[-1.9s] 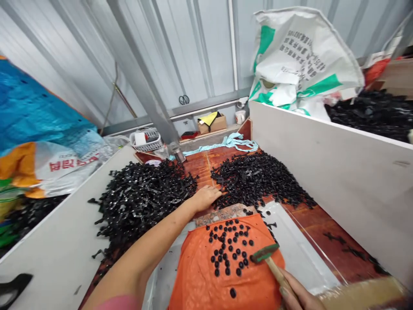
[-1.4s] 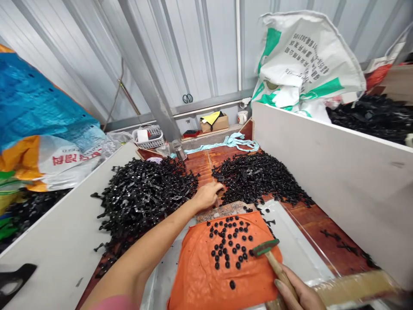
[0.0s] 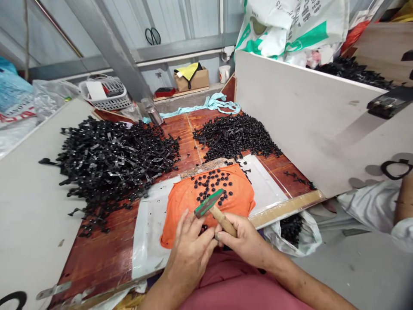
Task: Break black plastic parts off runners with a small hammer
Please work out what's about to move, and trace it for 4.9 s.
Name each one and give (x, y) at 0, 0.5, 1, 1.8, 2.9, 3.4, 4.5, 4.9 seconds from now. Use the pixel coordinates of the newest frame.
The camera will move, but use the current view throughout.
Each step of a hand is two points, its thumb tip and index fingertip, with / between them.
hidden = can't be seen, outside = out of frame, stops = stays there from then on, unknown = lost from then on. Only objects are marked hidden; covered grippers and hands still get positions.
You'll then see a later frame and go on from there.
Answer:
small hammer with green head and wooden handle: (220, 216) (240, 213) (240, 213) (236, 211) (217, 201) (212, 203) (201, 217) (219, 205)
black plastic runner: (204, 229) (194, 210) (198, 210) (199, 210) (200, 209) (199, 210) (200, 228) (203, 221)
left hand: (211, 237)/(217, 229) (190, 212)/(191, 219) (195, 212)/(195, 220) stops
right hand: (216, 234)/(220, 236) (245, 222)/(244, 229) (244, 222)/(239, 221) (243, 220)/(235, 210) (227, 213)/(217, 196) (225, 212)/(212, 196) (203, 239)/(205, 231) (213, 224)/(218, 226)

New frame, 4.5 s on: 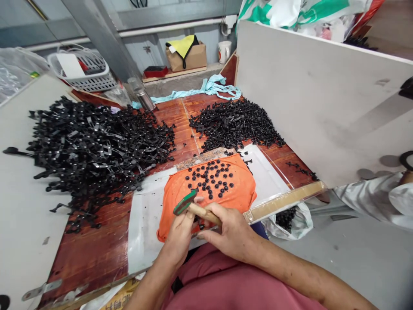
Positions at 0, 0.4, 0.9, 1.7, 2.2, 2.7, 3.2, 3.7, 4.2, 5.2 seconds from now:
small hammer with green head and wooden handle: (200, 211) (219, 198) (250, 211) (246, 214) (236, 208) (238, 207) (236, 213) (235, 213) (236, 213) (230, 212)
black plastic runner: (199, 223) (203, 216) (202, 224) (208, 222) (208, 223) (207, 221) (208, 225) (209, 223) stops
right hand: (202, 235)/(205, 226) (213, 218)/(219, 220) (253, 220)/(242, 206) (254, 226)/(243, 207) (246, 221)/(233, 201) (248, 218)/(235, 200) (244, 223)/(232, 206) (244, 223)/(232, 207) (244, 223)/(231, 206) (244, 222)/(232, 203)

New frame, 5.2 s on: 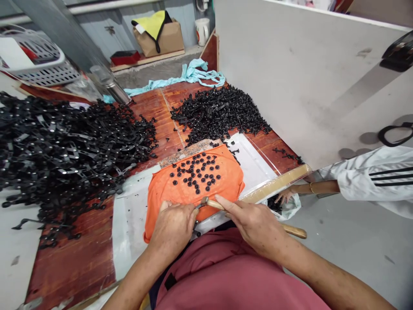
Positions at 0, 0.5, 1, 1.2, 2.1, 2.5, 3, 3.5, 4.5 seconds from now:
small hammer with green head and wooden handle: (216, 205) (214, 202) (197, 198) (201, 185) (194, 166) (197, 181) (183, 220) (188, 226) (179, 185)
black plastic runner: (196, 215) (196, 217) (188, 215) (189, 210) (172, 198) (164, 209) (103, 229) (121, 235) (145, 211)
left hand: (196, 208)/(192, 219) (195, 208)/(191, 221) (184, 200)/(185, 191) (179, 203)/(186, 193) (163, 203)/(165, 187) (162, 201)/(168, 200) (96, 222)/(103, 214) (103, 232)/(106, 207) (143, 205)/(149, 202)
right hand: (231, 214)/(217, 196) (227, 212)/(215, 195) (196, 217)/(198, 216) (196, 205)/(196, 202) (178, 191)/(186, 183) (195, 201)/(195, 199) (194, 223)/(194, 222) (205, 217)/(202, 224) (186, 197)/(176, 187)

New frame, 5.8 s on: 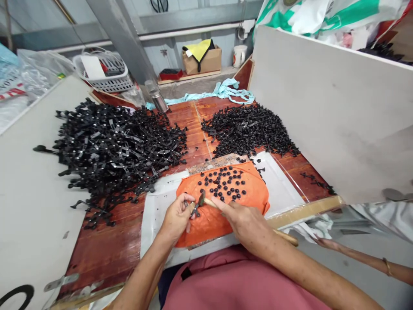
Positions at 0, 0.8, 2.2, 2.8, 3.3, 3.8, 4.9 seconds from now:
small hammer with green head and wooden handle: (212, 203) (212, 197) (237, 203) (236, 224) (235, 223) (234, 214) (211, 189)
black plastic runner: (194, 210) (195, 210) (192, 202) (196, 197) (196, 198) stops
left hand: (200, 200)/(193, 201) (199, 202)/(192, 203) (187, 189)/(189, 194) (191, 185)/(194, 188) stops
right hand: (230, 214)/(211, 197) (225, 211)/(210, 194) (241, 215)/(229, 200) (243, 231)/(229, 218) (244, 231)/(229, 218) (243, 220)/(228, 206) (223, 197)/(210, 184)

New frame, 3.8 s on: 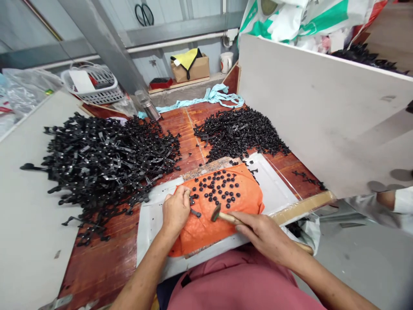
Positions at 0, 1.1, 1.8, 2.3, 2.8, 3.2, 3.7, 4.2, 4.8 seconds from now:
small hammer with green head and wooden handle: (228, 218) (205, 195) (253, 193) (255, 192) stops
black plastic runner: (193, 206) (193, 207) (152, 172) hidden hidden hidden hidden hidden hidden
black plastic runner: hidden hidden hidden hidden (209, 135) (206, 138) (186, 215) (184, 215) (186, 198)
left hand: (186, 192)/(190, 194) (186, 193)/(189, 195) (127, 146)/(129, 138) (195, 140)/(200, 140) (209, 135)/(210, 137) (212, 137)/(208, 140) (189, 205)/(184, 213) (182, 210)/(183, 215) (184, 192)/(185, 201)
right hand: (236, 223)/(222, 211) (216, 202)/(203, 189) (259, 202)/(249, 186) (261, 200)/(252, 188) (258, 201)/(249, 190) (259, 202)/(249, 190) stops

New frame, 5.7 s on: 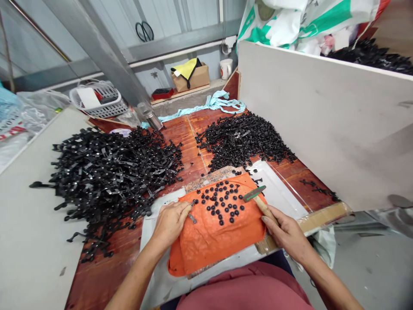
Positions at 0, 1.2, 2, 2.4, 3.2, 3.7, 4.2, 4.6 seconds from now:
small hammer with green head and wooden handle: (263, 206) (239, 203) (207, 188) (206, 182) (231, 198) (236, 205) (234, 206) (220, 202)
black plastic runner: (192, 212) (194, 198) (194, 202) (195, 201) (180, 202) (188, 200) stops
left hand: (190, 207)/(190, 217) (191, 194)/(187, 205) (192, 195)/(189, 208) (192, 195)/(189, 208) (183, 205)/(187, 205) (186, 203)/(189, 208) stops
right hand: (263, 216)/(257, 206) (246, 212)/(235, 201) (217, 193)/(204, 179) (218, 194)/(203, 180) (240, 206)/(227, 192) (245, 215)/(233, 199) (242, 215)/(232, 198) (231, 212)/(219, 197)

